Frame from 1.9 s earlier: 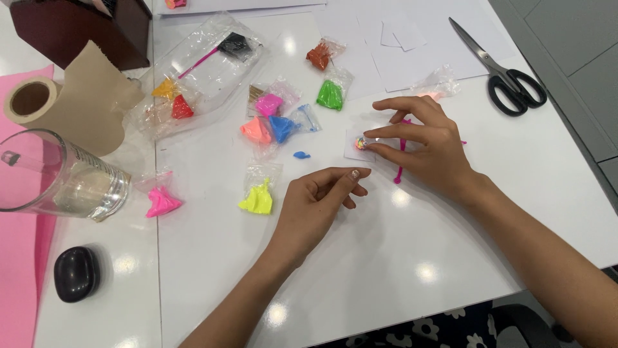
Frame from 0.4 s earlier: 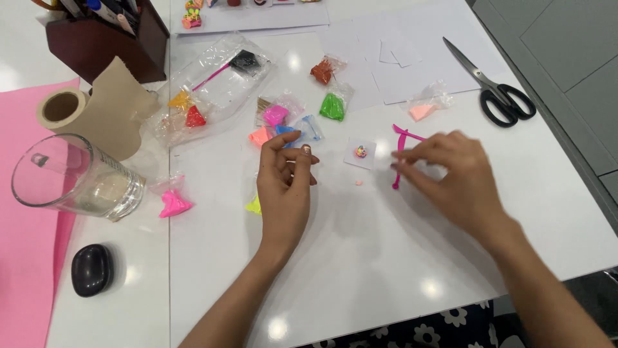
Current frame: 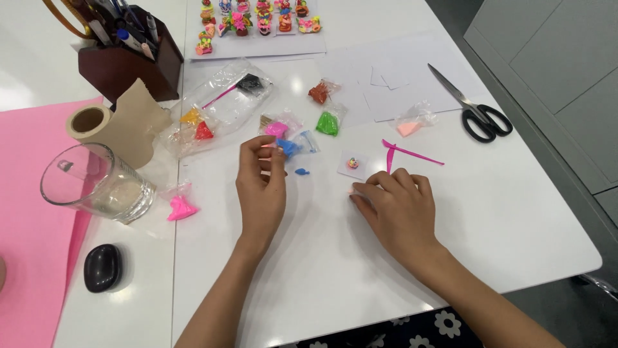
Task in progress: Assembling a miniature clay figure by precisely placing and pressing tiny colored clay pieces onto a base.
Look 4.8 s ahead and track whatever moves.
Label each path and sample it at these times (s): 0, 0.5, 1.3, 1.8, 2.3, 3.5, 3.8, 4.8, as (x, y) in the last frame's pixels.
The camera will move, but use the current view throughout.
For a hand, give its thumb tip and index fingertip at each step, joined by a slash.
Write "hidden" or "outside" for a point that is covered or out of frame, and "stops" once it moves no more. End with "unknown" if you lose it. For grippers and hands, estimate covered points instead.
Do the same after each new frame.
small blue clay lump: (301, 172) (320, 182) (352, 199) (346, 191) hidden hidden hidden hidden
left hand: (276, 151)/(272, 139) (301, 175)/(301, 172) (352, 201)/(352, 199) (346, 190)/(346, 191) (336, 186)/(336, 181) (358, 201)/(357, 196) (349, 205)/(355, 196) (341, 196)/(339, 211)
right hand: (362, 201)/(360, 190) (360, 196)/(358, 190) (366, 196)/(364, 191) (362, 197)/(361, 189) (358, 205)/(359, 201) (387, 186)/(380, 185) (392, 201)/(392, 196) (317, 230)/(309, 213)

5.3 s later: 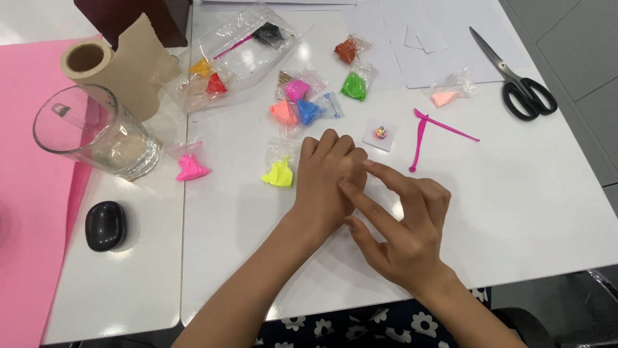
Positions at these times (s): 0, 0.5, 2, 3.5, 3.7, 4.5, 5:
right hand: (352, 209)/(347, 181) (342, 204)/(343, 170) (355, 204)/(334, 188) (354, 195)/(339, 184) (356, 194)/(348, 181) (336, 189)/(330, 185) (341, 189)/(335, 191)

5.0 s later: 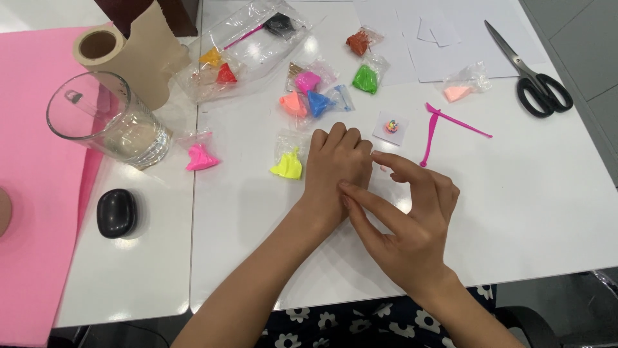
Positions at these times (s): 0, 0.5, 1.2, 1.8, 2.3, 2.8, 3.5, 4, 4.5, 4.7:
small blue clay lump: hidden hidden (358, 147) (386, 145) hidden hidden hidden hidden (367, 151) (364, 153)
left hand: (349, 157)/(355, 168) (351, 163)/(355, 170) (359, 150)/(358, 136) (383, 145)/(386, 143) (394, 157)/(396, 145) (396, 158)/(395, 146) (402, 156)/(400, 158) (377, 168)/(384, 142) (372, 159)/(378, 159) (369, 159)/(376, 160)
right hand: (350, 183)/(344, 185) (365, 188)/(358, 175) (424, 182)/(407, 167) (416, 149)/(414, 128) (403, 156)/(401, 147) (406, 155)/(405, 152) (407, 151)/(405, 148) (378, 171)/(370, 167) (355, 210)/(348, 174) (350, 212)/(343, 172)

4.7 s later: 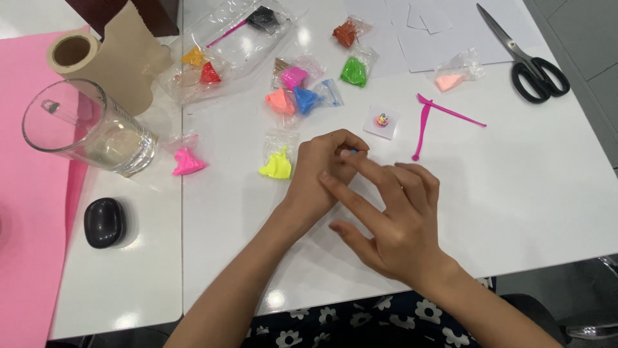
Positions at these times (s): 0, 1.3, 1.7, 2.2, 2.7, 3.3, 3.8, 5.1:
tiny blue clay bead: hidden hidden hidden (327, 187) hidden hidden (403, 145) (398, 159)
left hand: (357, 158)/(365, 158) (358, 155)/(365, 149) (359, 156)/(366, 150) (359, 156)/(364, 152) (360, 156)/(364, 153) (359, 158)/(365, 155) (356, 156)/(362, 150) (353, 162)/(356, 148)
right hand: (335, 217)/(328, 176) (349, 191)/(332, 180) (350, 193)/(329, 185) (346, 192)/(333, 184) (349, 193)/(332, 185) (346, 193)/(330, 187) (420, 148)/(406, 142) (412, 166)/(405, 160)

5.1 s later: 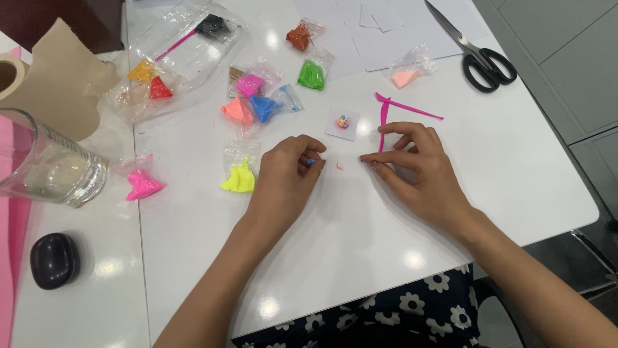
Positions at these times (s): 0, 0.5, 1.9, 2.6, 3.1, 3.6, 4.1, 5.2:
small blue clay lump: (311, 161) (316, 161) (316, 164) (316, 165) (334, 171) (355, 178) (360, 178) (328, 171)
tiny blue clay bead: (360, 159) (361, 159) (368, 158) (374, 158) stops
left hand: (317, 165)/(319, 151) (326, 166)/(327, 153) (326, 166)/(329, 154) (327, 168)/(330, 155) (343, 169)/(347, 151) (353, 175)/(352, 148) (354, 181)/(353, 153) (323, 185)/(340, 161)
right hand: (374, 164)/(368, 159) (375, 164)/(370, 158) (374, 162)/(375, 154) (381, 160)/(384, 154) (396, 151)/(396, 140) (363, 176)/(358, 168) (368, 175)/(370, 169) (314, 194)/(292, 176)

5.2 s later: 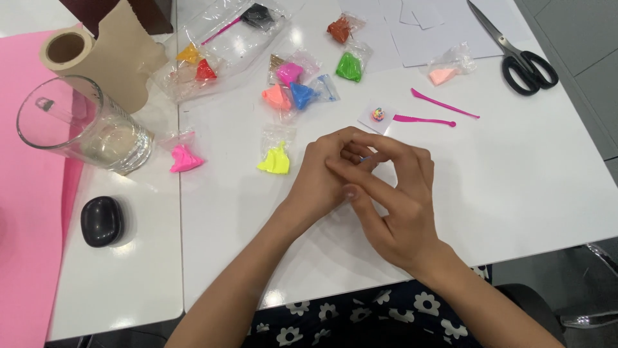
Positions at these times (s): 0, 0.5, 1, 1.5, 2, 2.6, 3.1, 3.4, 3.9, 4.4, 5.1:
left hand: (360, 173)/(379, 151) (370, 159)/(377, 151) (369, 160)/(378, 153) (370, 156)/(376, 154) (351, 173)/(375, 149) (364, 164)/(367, 147) stops
right hand: (356, 179)/(335, 159) (370, 187)/(341, 171) (373, 189)/(340, 166) (351, 181)/(341, 172) (357, 176)/(355, 164) (416, 142)/(415, 138) (423, 138)/(416, 146) (423, 138)/(416, 146) (421, 142)/(417, 151) (423, 140)/(414, 147) (416, 151)/(416, 145)

